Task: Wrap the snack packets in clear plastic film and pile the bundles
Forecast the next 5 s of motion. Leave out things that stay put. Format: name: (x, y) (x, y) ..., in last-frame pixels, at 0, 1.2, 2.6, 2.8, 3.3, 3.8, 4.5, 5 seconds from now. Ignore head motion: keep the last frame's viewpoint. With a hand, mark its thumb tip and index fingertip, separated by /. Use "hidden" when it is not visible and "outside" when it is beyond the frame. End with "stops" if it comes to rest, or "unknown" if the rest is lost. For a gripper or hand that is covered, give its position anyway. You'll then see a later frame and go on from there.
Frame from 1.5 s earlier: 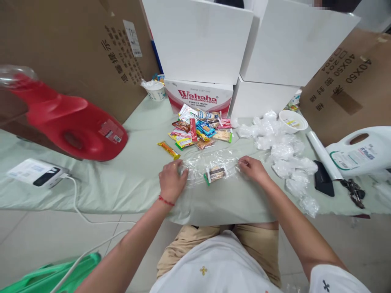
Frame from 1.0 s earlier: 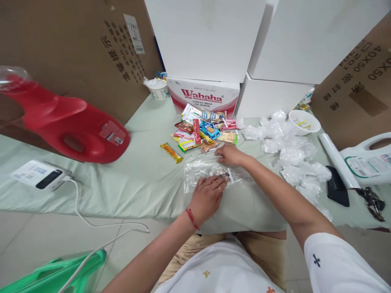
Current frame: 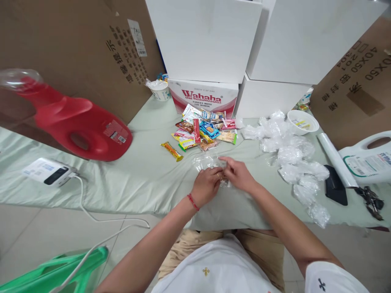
green-ended brown snack packet: (224, 178) hidden (217, 174) (237, 183) (281, 167) (292, 146) (304, 122) (304, 122)
clear plastic film sheet: (209, 164) (223, 179) (220, 175) (239, 181) (281, 165) (292, 145) (304, 122) (304, 122)
clear plastic film sheet: (290, 154) (290, 154) (290, 154) (290, 154) (290, 154) (290, 154) (289, 154) (293, 170)
left hand: (218, 180)/(226, 179) (221, 176)/(225, 179) (221, 178)/(219, 174) (231, 190)/(238, 186) (217, 201)/(227, 196) (205, 196)/(213, 193) (207, 196)/(213, 194) (238, 192)/(238, 187)
right hand: (226, 171)/(218, 162) (219, 214)/(211, 203) (240, 173)/(236, 173) (248, 179)/(234, 183) (291, 167)/(283, 166) (303, 120)/(304, 122) (296, 155)/(292, 148) (305, 163)/(299, 166)

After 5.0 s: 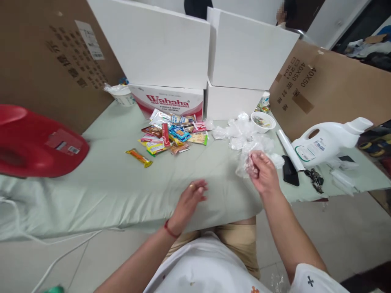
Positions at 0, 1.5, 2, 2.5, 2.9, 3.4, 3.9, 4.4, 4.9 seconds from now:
clear plastic film sheet: (247, 161) (209, 189) (209, 179) (209, 184) (197, 190) (209, 179) (204, 184) (206, 191) (204, 189)
left hand: (202, 187)/(205, 183) (200, 181)/(204, 188) (191, 180)/(200, 185) (186, 191)/(181, 196) (164, 208)/(157, 196) (192, 182)/(192, 170) (195, 180)/(201, 173) (192, 177)/(190, 164) (182, 179)/(183, 165)
right hand: (252, 153)/(251, 156) (220, 186)/(224, 177) (203, 198)/(200, 200) (236, 185)/(238, 187) (235, 184)/(240, 171) (231, 169)/(230, 172) (219, 194)/(216, 184) (224, 196)/(223, 179) (212, 150)/(212, 149)

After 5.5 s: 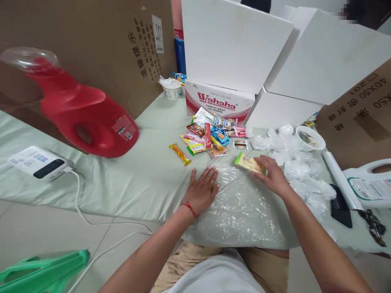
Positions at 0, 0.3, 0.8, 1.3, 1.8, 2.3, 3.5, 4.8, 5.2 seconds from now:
clear plastic film sheet: (238, 203) (236, 207) (232, 210) (232, 208) (233, 210) (231, 209) (233, 207) (234, 211) (235, 210)
green-edged cracker packet: (250, 164) (235, 195) stops
yellow Nabati wafer packet: hidden hidden hidden (224, 131) (250, 154) stops
right hand: (253, 172)/(253, 159) (240, 205)/(237, 188) (199, 153)/(192, 146) (231, 128)/(229, 130) (214, 132)/(214, 128) (212, 126)/(216, 119) (221, 126)/(219, 120) (226, 141)/(225, 138) (250, 145)/(247, 144)

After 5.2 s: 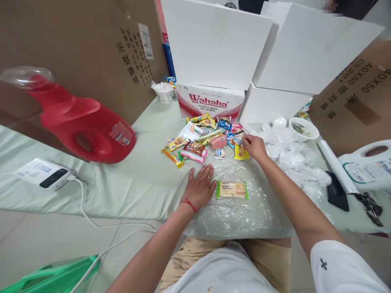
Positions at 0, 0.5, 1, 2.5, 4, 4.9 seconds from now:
clear plastic film sheet: (233, 203) (235, 206) (234, 205) (238, 206) (234, 188) (249, 201)
green-edged cracker packet: (232, 190) (232, 190) (232, 190) (232, 190) (232, 190) (241, 203)
yellow Nabati wafer packet: (241, 152) (238, 149) (230, 156) (234, 167) stops
blue-and-white labelled snack bar: (237, 140) (234, 140) (234, 140) (234, 140) (234, 140) (235, 199)
left hand: (215, 181)/(215, 168) (215, 182)/(215, 169) (215, 181)/(215, 169) (208, 239)/(213, 237) (198, 181)/(197, 173) (237, 194)/(240, 193)
right hand: (244, 140)/(241, 140) (236, 157)/(243, 147) (234, 167)/(228, 150) (270, 234)/(261, 230) (257, 170)/(252, 164) (246, 172)/(247, 172)

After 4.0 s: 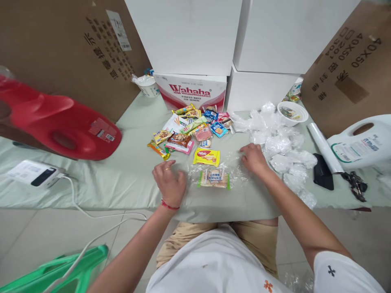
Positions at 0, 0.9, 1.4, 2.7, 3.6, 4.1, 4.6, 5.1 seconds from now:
clear plastic film sheet: (219, 175) (234, 186) (235, 184) (222, 190) (212, 191) (230, 200) (225, 194) (216, 192)
green-edged cracker packet: (214, 180) (227, 188) (226, 189) (219, 187) (208, 188) (221, 188) (223, 189) (216, 193)
blue-and-white labelled snack bar: (214, 177) (224, 185) (223, 187) (219, 186) (209, 188) (221, 191) (223, 191) (215, 193)
left hand: (181, 170)/(180, 162) (222, 180)/(225, 179) (221, 179)/(221, 182) (208, 182)/(220, 179) (195, 183)/(194, 183) (220, 193)/(222, 186) (218, 193)/(222, 189) (205, 189)/(206, 184)
right hand: (242, 156)/(239, 151) (230, 159)/(232, 159) (227, 143)/(230, 139) (227, 201)/(213, 198) (217, 202)/(206, 195) (253, 198)/(241, 186) (231, 205)/(224, 205) (213, 184)/(214, 181)

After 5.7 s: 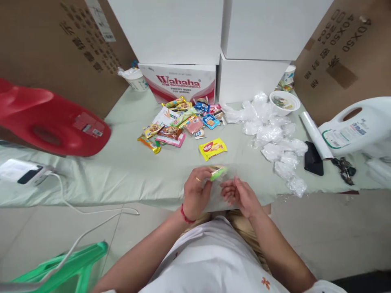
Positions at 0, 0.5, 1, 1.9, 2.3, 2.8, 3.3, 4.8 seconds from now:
clear plastic film sheet: (217, 174) (259, 158) (271, 132) (284, 100) stops
green-edged cracker packet: (217, 173) (259, 158) (271, 132) (284, 100) stops
blue-and-white labelled snack bar: (216, 173) (261, 158) (272, 132) (285, 100) stops
clear plastic film sheet: hidden hidden (264, 132) (261, 136) (265, 129) (226, 160) (217, 175) (211, 159)
left hand: (210, 180)/(212, 178) (223, 183)/(231, 182) (198, 170)/(203, 167) (199, 170)/(201, 167) (199, 169)/(201, 168) (225, 158)/(222, 161) (212, 169)/(209, 172) (202, 149)/(202, 154)
right hand: (236, 173)/(225, 182) (267, 158)/(262, 159) unknown

